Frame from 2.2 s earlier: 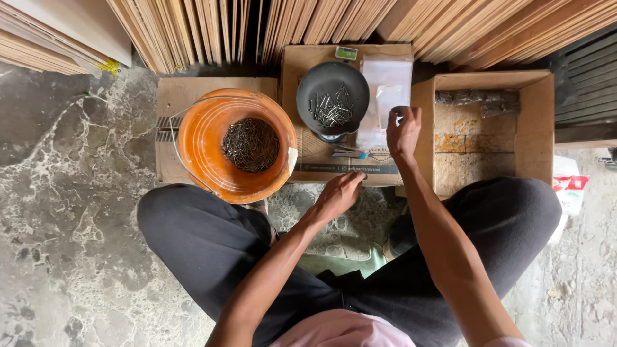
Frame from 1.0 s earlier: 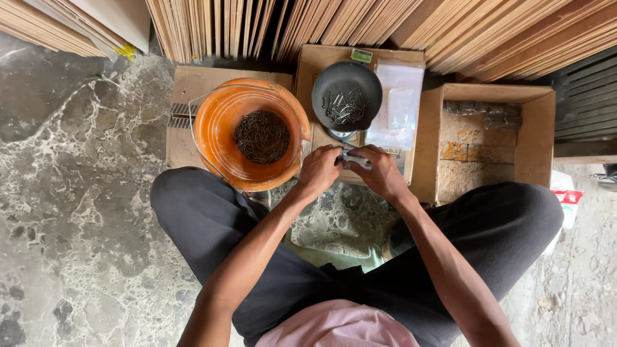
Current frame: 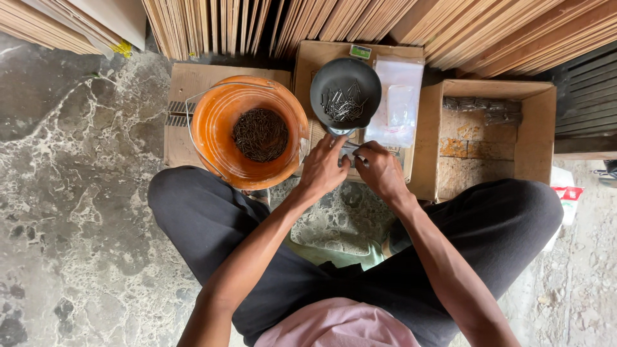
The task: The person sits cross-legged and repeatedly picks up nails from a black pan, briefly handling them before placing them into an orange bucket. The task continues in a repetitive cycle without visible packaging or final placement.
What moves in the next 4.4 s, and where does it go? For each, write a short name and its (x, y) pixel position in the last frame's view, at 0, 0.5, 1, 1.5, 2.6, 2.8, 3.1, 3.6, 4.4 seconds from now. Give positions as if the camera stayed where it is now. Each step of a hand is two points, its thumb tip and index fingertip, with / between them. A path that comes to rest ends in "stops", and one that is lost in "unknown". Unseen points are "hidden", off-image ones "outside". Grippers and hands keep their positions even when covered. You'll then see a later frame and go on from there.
small clear plastic bag: (352, 157) (351, 155) (352, 152) (350, 152) (350, 152) (351, 147) (351, 145) (347, 150) (350, 150)
left hand: (345, 158)/(347, 141) (342, 160)/(344, 153) (342, 156)/(338, 149) (343, 160)/(338, 154) (350, 151)/(350, 149) (343, 147)/(349, 141) (351, 134)/(355, 134) (344, 150)/(340, 146) (339, 155)/(339, 155)
right hand: (356, 160)/(354, 157) (355, 162)/(352, 157) (357, 159)/(360, 156) (358, 158)/(362, 158) (352, 153)/(353, 154) (360, 146)/(358, 143) (365, 137)/(357, 141) (354, 151)/(347, 155) (357, 154)/(360, 157)

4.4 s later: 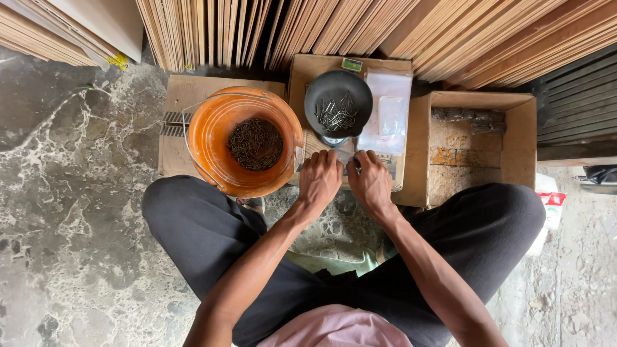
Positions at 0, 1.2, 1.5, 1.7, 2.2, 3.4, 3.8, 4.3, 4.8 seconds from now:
pinch of nails: hidden hidden hidden hidden hidden hidden hidden (342, 106) (350, 135)
left hand: (334, 162)/(333, 162) (335, 159)/(333, 155) (335, 168)/(337, 158) (336, 169)/(338, 156) (332, 172)/(345, 169) (329, 168)/(341, 169) (321, 162)/(331, 162) stops
right hand: (351, 162)/(354, 164) (350, 157)/(359, 152) (351, 162)/(356, 155) (352, 163)/(357, 155) (358, 171)/(362, 160) (351, 174)/(349, 171) (348, 139)/(345, 131) (339, 120)/(338, 119) (347, 137)/(344, 136)

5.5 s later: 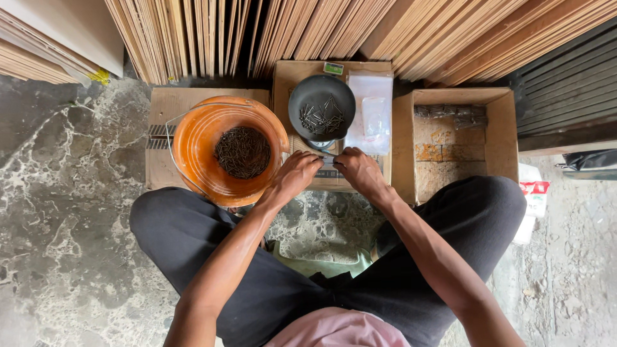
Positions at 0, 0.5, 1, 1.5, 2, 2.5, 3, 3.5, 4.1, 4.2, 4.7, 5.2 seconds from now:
pinch of nails: hidden hidden hidden hidden hidden hidden hidden (331, 115) (327, 132) (326, 149) (322, 168) (324, 164)
left hand: (315, 170)/(319, 168) (317, 168)/(320, 168) (312, 167)/(319, 166) (312, 168)/(318, 168) (310, 177)/(317, 172) (309, 178)/(316, 174) (308, 189)/(316, 181) (311, 176)/(313, 178) (311, 174)/(314, 178) (310, 176)/(313, 179) (310, 178)/(315, 179) (307, 181)/(312, 184)
right hand: (337, 165)/(336, 165) (337, 162)/(334, 160) (334, 161)/(329, 153) (336, 160)/(332, 155) (342, 170)/(339, 170) (337, 167)/(338, 167) (330, 173)/(329, 171) (332, 124)/(329, 122) (323, 135)/(324, 136) (326, 154)/(325, 154) (329, 173)/(325, 173) (327, 165)/(325, 167)

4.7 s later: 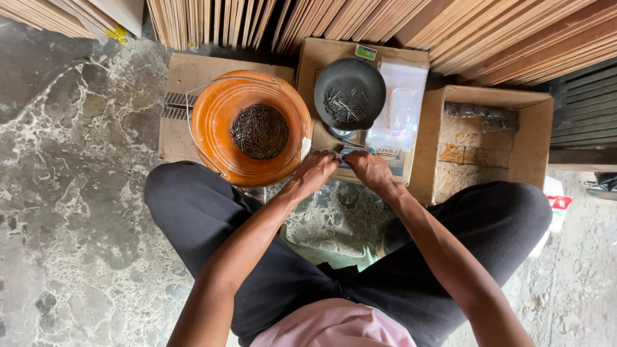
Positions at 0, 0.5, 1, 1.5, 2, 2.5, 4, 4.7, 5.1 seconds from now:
pinch of nails: hidden hidden (353, 106) (362, 108) (352, 158) (347, 158) hidden hidden hidden
right hand: (350, 164)/(345, 163) (350, 155)/(346, 157) (351, 116)/(351, 113) (359, 111)/(361, 110) (348, 164)/(350, 161) (346, 164)/(348, 162) (349, 165)/(348, 163) (344, 114)/(346, 105) (352, 106)/(356, 105)

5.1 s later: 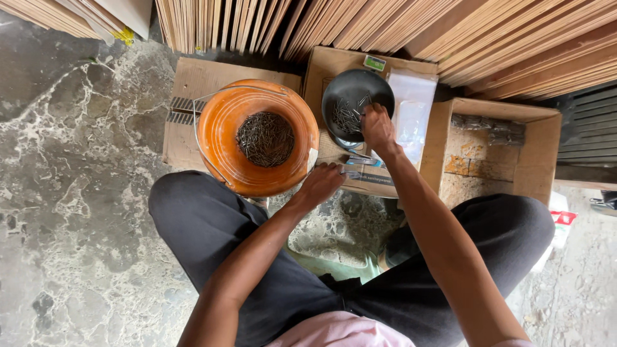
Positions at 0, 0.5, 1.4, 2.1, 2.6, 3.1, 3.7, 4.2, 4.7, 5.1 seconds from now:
pinch of nails: (364, 113) (359, 169) (354, 168) (354, 166) (353, 169) (356, 171) hidden hidden hidden hidden
pinch of nails: hidden hidden hidden hidden hidden hidden (365, 124) (366, 117) (359, 170) (357, 170)
right hand: (361, 117)/(365, 116) (358, 171)/(358, 171) (354, 172)/(350, 168) (355, 170)/(352, 166) (354, 175)/(350, 171) (355, 176)/(352, 172) (365, 134)/(366, 129) (363, 128)/(363, 126) (360, 174)/(357, 171) (357, 174)/(356, 172)

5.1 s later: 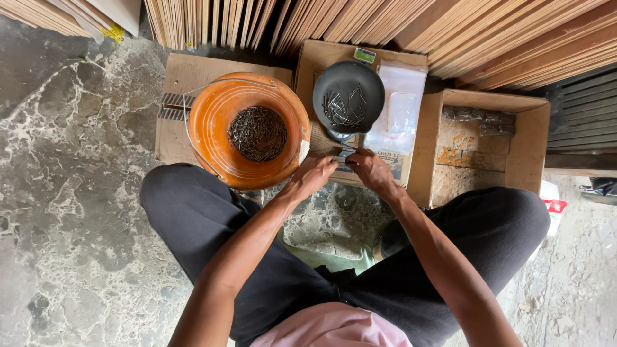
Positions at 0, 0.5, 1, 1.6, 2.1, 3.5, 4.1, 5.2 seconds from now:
left hand: (326, 168)/(336, 165) (327, 168)/(335, 164) (323, 175)/(332, 170) (330, 173)/(336, 171) (332, 169)/(335, 170) (325, 169)/(334, 162) (328, 170)/(335, 166) (329, 174)/(329, 176)
right hand: (348, 166)/(347, 164) (347, 166)/(346, 163) (347, 166)/(346, 163) (350, 168)/(351, 164) (348, 166)/(347, 164) (368, 163)/(364, 162) (357, 167)/(362, 167) (344, 162)/(342, 163)

